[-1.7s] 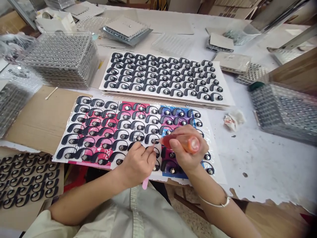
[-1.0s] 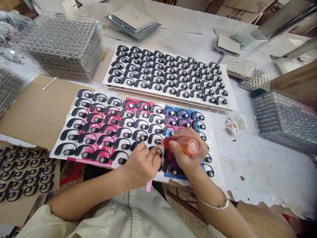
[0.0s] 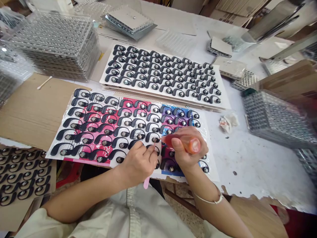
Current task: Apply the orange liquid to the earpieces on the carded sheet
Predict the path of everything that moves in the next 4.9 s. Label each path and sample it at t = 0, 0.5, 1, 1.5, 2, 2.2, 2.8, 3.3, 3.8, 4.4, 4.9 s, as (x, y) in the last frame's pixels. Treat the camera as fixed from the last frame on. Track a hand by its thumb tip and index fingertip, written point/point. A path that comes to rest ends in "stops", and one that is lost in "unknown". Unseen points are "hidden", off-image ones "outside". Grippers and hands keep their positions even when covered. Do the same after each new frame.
pink pick tool: (147, 180) (147, 180) (146, 179) (145, 178) (145, 177) (144, 175) (143, 169) (142, 164) (141, 156) (139, 149) (139, 146)
left hand: (155, 154)/(155, 155) (155, 154)/(154, 155) (156, 153)/(155, 154) (154, 153)/(155, 153) (154, 152)/(154, 154) (153, 152)/(155, 153) (151, 150)/(154, 152) (149, 150)/(153, 151) (150, 148)/(152, 148) (149, 145)/(152, 146) (148, 145)/(151, 145)
right hand: (171, 138)/(177, 137) (168, 138)/(174, 139) (167, 138)/(174, 138) (168, 139)/(175, 140) (168, 139)/(176, 141) (168, 139)/(176, 141) (169, 139)/(176, 142) (169, 140)/(176, 142) (168, 140)/(176, 143) (167, 141)/(175, 144) (167, 141)/(173, 144)

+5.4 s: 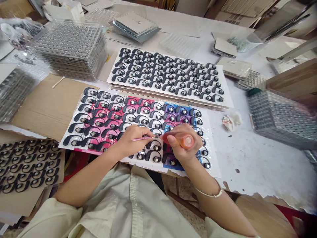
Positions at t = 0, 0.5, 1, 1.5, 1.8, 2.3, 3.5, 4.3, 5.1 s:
orange liquid squeeze bottle: (179, 139) (179, 139) (289, 143) (250, 152) (256, 155) (246, 160) (178, 121) (170, 125) (169, 129)
pink pick tool: (143, 139) (142, 139) (130, 153) (65, 128) (65, 129) (93, 133) (142, 156) (142, 158) (143, 159)
left hand: (153, 138)/(155, 139) (152, 139)/(154, 139) (145, 142)/(149, 142) (86, 121)/(82, 117) (85, 122)/(81, 118) (113, 126)/(113, 122) (151, 137)/(150, 136) (152, 138)/(151, 136) (150, 139)/(150, 137)
right hand: (166, 136)/(173, 137) (165, 136)/(171, 136) (309, 134)/(285, 143) (255, 142)/(253, 151) (256, 143)/(252, 150) (253, 150)/(238, 153) (170, 121)/(172, 115) (162, 126)/(164, 118) (161, 130)/(164, 122)

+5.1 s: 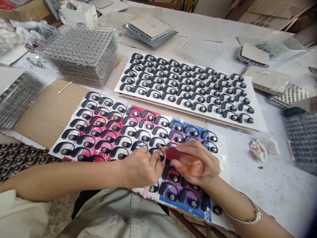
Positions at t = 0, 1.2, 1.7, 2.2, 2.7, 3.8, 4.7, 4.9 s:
orange liquid squeeze bottle: (183, 160) (186, 163) (184, 165) (184, 165) (186, 168) (185, 172) stops
pink pick tool: (147, 189) (145, 188) (145, 188) (145, 189) (144, 186) (143, 161) (142, 151) (143, 152)
left hand: (158, 164)/(158, 160) (157, 163)/(156, 161) (157, 163)/(157, 160) (156, 163)/(156, 160) (157, 162)/(156, 159) (150, 153)/(153, 154) (151, 151)/(155, 152) (151, 151)/(155, 152)
right hand: (173, 158)/(177, 150) (175, 161)/(181, 152) (172, 163)/(179, 153) (171, 164)/(177, 153) (173, 165)/(179, 157) (171, 168)/(179, 161) stops

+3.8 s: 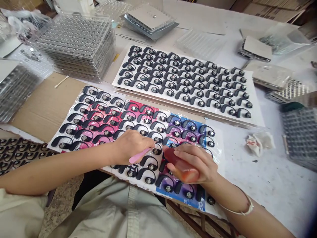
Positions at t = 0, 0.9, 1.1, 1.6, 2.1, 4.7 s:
orange liquid squeeze bottle: (181, 164) (181, 164) (181, 164) (180, 164) (178, 165) (236, 108)
pink pick tool: (141, 155) (140, 145) (140, 146) (138, 144) (89, 138) (102, 150)
left hand: (148, 147)/(150, 147) (149, 145)/(152, 146) (148, 145)/(153, 146) (148, 142)/(151, 142) (110, 129)/(111, 125) (126, 134)/(129, 132)
right hand: (168, 161)/(175, 154) (169, 162)/(175, 154) (169, 161)/(175, 154) (168, 163)/(174, 155) (166, 165)/(172, 155) (251, 93)/(237, 105)

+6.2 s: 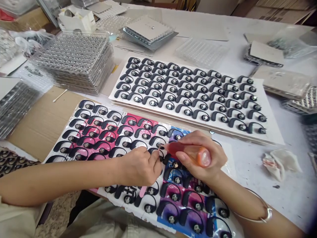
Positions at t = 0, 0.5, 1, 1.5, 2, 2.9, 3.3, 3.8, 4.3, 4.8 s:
orange liquid squeeze bottle: (188, 153) (186, 154) (182, 163) (182, 165) (187, 154) (193, 158) (197, 164) (192, 161) (191, 165) (192, 166)
pink pick tool: (143, 190) (144, 189) (145, 189) (145, 189) (142, 185) (139, 182) (140, 179) (139, 181) (139, 179) (143, 158)
left hand: (158, 165)/(156, 160) (158, 164)/(155, 160) (159, 164)/(156, 160) (160, 164)/(156, 161) (155, 162)/(156, 159) (155, 159)/(155, 158) (154, 158)/(156, 158) (154, 159)/(154, 158) (153, 158)/(155, 158) (151, 152)/(155, 153)
right hand: (175, 151)/(181, 143) (172, 153)/(178, 145) (168, 160)/(173, 150) (170, 160)/(175, 153) (175, 151)/(181, 145) (180, 154)/(187, 149) (184, 163)/(191, 155) (178, 160)/(185, 151) (177, 163)/(185, 155) (178, 164)/(185, 157)

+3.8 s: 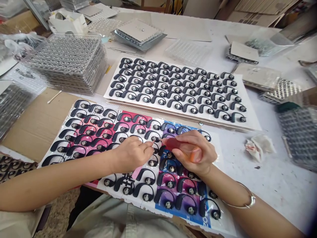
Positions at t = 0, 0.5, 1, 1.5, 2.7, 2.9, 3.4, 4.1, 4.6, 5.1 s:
orange liquid squeeze bottle: (182, 148) (182, 151) (183, 152) (182, 153) (182, 151) (182, 151) (181, 151) (176, 160) (170, 163) (171, 162)
pink pick tool: (137, 172) (136, 170) (140, 151) (138, 143) (138, 139) (138, 138) (138, 138) (139, 134) (138, 135) (141, 132)
left hand: (150, 150)/(150, 150) (149, 150)/(150, 150) (147, 145)/(150, 145) (148, 143)/(151, 144) (146, 142)/(150, 143) (147, 141)/(150, 142) (146, 140)/(150, 142) (148, 140)/(150, 141) stops
right hand: (171, 149)/(176, 140) (170, 151)/(176, 143) (170, 152)/(176, 144) (169, 154)/(175, 146) (172, 151)/(175, 143) (172, 151)/(175, 143) (172, 151)/(175, 143) (165, 163)/(170, 152) (160, 168)/(163, 160) unknown

